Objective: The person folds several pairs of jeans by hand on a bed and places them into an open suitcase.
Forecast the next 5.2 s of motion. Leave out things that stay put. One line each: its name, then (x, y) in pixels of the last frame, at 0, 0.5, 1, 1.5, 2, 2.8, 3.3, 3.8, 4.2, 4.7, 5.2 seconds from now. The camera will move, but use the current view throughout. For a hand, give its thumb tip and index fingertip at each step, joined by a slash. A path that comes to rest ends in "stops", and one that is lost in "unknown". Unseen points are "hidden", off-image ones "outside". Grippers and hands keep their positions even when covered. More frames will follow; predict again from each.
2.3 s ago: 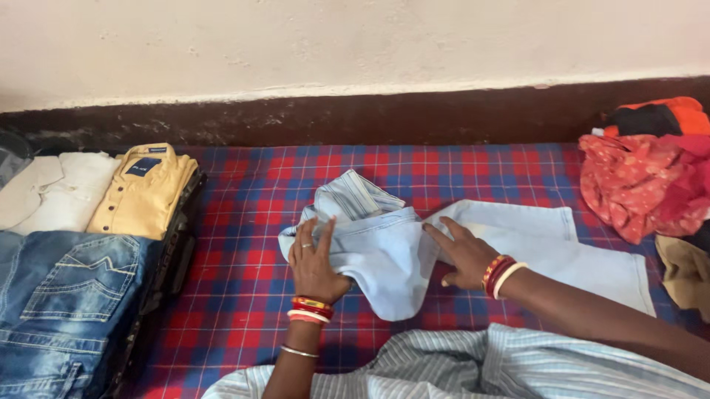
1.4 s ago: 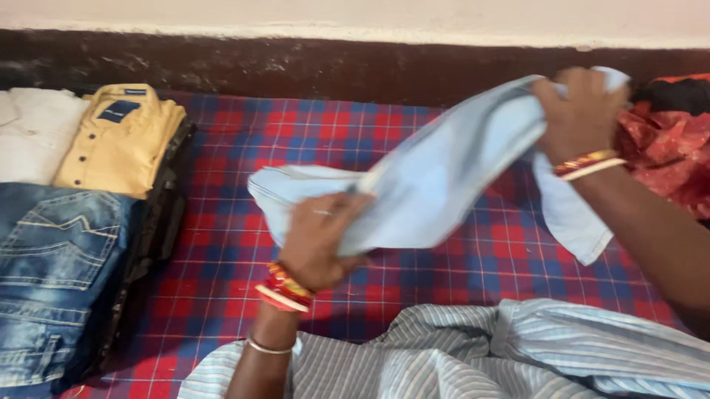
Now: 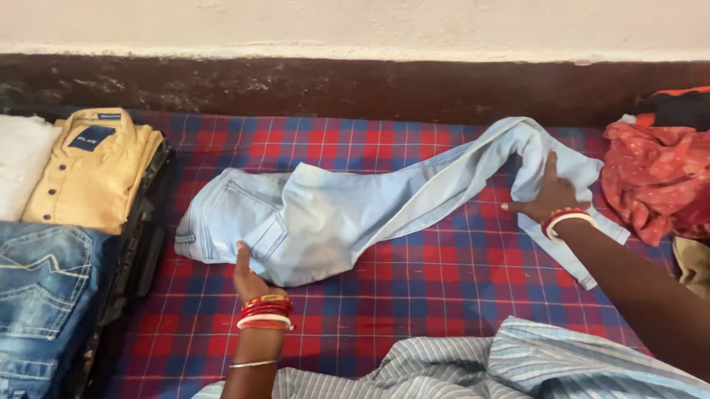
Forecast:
light blue faded jeans: (372, 211) (370, 236) (418, 248) (405, 241) (421, 243) (415, 267) (390, 253) (385, 225) (407, 222) (406, 223) (414, 217)
left hand: (232, 244)/(252, 239) (134, 258)/(80, 262) (252, 191)/(245, 169) (355, 317)/(381, 276) (323, 318)/(372, 289) (270, 243)/(217, 233) (199, 226)/(199, 206) (371, 206)/(351, 171) (387, 185)/(362, 158) (521, 244)/(539, 201) (592, 247)/(599, 213)
right hand: (508, 211)/(558, 151) (657, 212)/(662, 199) (628, 212)/(637, 183) (493, 269)/(475, 226) (592, 273)/(587, 267) (570, 258)/(571, 237) (535, 231)/(553, 200) (567, 169)/(583, 162) (563, 214)/(579, 184) outside/(704, 217) (640, 193)/(626, 177)

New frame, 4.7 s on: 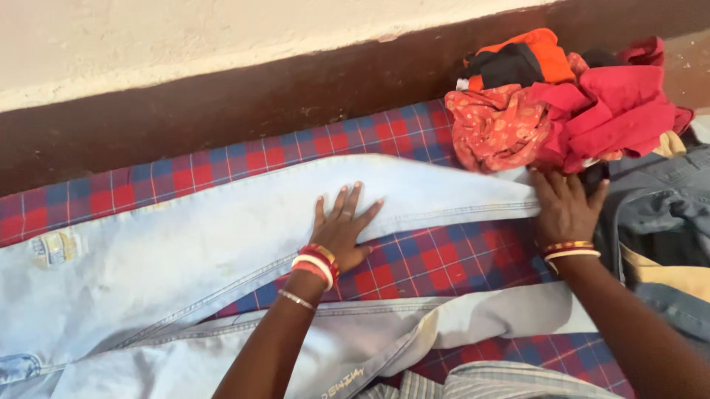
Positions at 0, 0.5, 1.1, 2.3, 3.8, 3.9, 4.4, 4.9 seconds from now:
light blue faded jeans: (238, 272) (243, 265) (240, 271) (245, 276) (215, 301) (215, 309) (225, 285) (222, 294)
left hand: (370, 254)/(376, 201) (431, 242)/(432, 201) (417, 217)/(423, 184) (428, 215)/(419, 172) (412, 338)/(403, 292) (408, 337)/(400, 293) (368, 284)/(351, 257) (367, 285)/(350, 262)
right hand: (538, 201)/(524, 175) (468, 165)/(455, 150) (471, 172)/(466, 156) (530, 163)/(529, 157) (553, 308)/(535, 288) (572, 271)/(565, 265) (558, 264)/(565, 251) (460, 258)/(471, 223)

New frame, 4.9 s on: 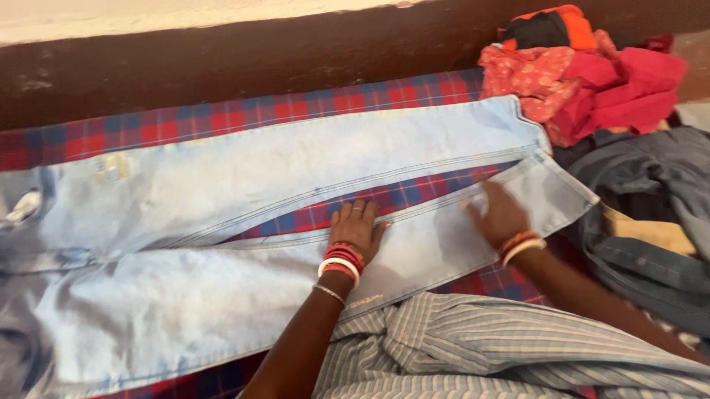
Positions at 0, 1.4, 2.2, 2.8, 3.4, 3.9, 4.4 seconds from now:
light blue faded jeans: (261, 222) (261, 252) (272, 177) (255, 183) (272, 181) (272, 190) (258, 183)
left hand: (386, 224)/(373, 205) (78, 368)/outside (74, 167)/(30, 178) (77, 248)/outside (80, 272)/(28, 292) (369, 172)/(352, 143) (329, 160)/(318, 140)
right hand: (469, 209)/(480, 180) (478, 263)/(475, 248) (459, 113)/(459, 105) (362, 211)/(352, 171) (438, 156)/(441, 131) (495, 148)/(519, 150) (429, 122)/(440, 126)

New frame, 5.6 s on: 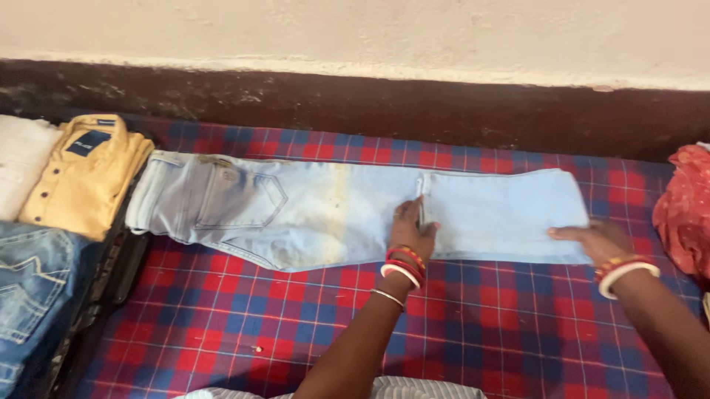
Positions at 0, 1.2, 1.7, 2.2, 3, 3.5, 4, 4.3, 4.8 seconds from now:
light blue faded jeans: (361, 216) (364, 229) (364, 228) (418, 238) (377, 240) (367, 241) (303, 203) (339, 236) (330, 239)
left hand: (437, 226)/(421, 198) (414, 237)/(400, 202) (391, 243)/(392, 209) (445, 266)/(435, 227) (299, 247)/(276, 238) (312, 228)/(309, 230) (309, 284)/(311, 256) (351, 329)/(364, 310) (352, 304)/(340, 262)
right hand: (550, 233)/(565, 228) (432, 245)/(434, 221) (472, 249)/(498, 214) (543, 248)/(546, 250) (392, 214)/(421, 175) (322, 222)/(324, 205) (440, 190)/(367, 206) (415, 280)/(419, 286) (377, 310)/(372, 266)

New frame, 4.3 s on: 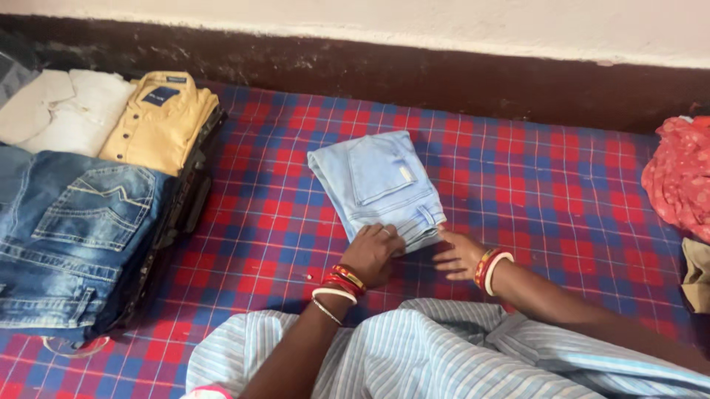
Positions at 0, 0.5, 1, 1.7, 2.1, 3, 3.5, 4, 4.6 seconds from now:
light blue faded jeans: (377, 188) (372, 191) (369, 204) (77, 192) outside outside outside outside outside
left hand: (390, 262)/(401, 246) (387, 246)/(378, 210) (368, 240)/(318, 228) (13, 212)/(35, 199) outside (43, 206)/outside (28, 206)/outside (25, 208)/outside (64, 229)/outside
right hand: (441, 229)/(442, 240) (407, 254)/(403, 218) (419, 226)/(422, 225) (159, 209)/(187, 221) outside (11, 183)/outside (32, 203)/(18, 171) (29, 199)/(12, 168) (62, 227)/(36, 181)

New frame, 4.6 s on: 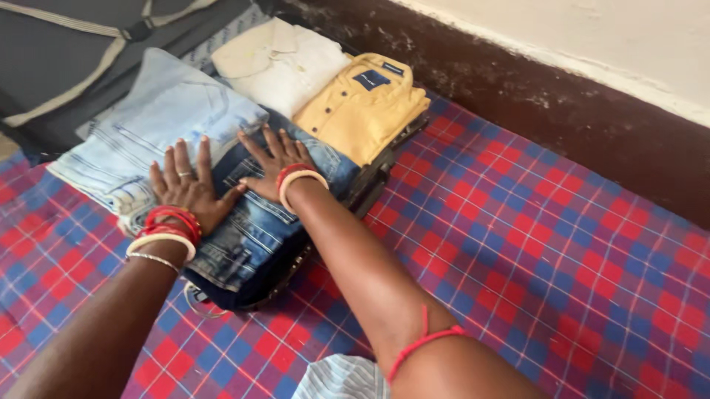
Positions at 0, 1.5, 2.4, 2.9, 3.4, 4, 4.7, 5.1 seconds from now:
light blue faded jeans: (155, 131) (142, 140) hidden hidden hidden hidden hidden hidden
left hand: (246, 185)/(203, 136) (239, 239)/(212, 223) outside outside outside outside outside outside
right hand: (243, 181)/(242, 128) (394, 315)/(396, 209) outside outside outside outside outside outside

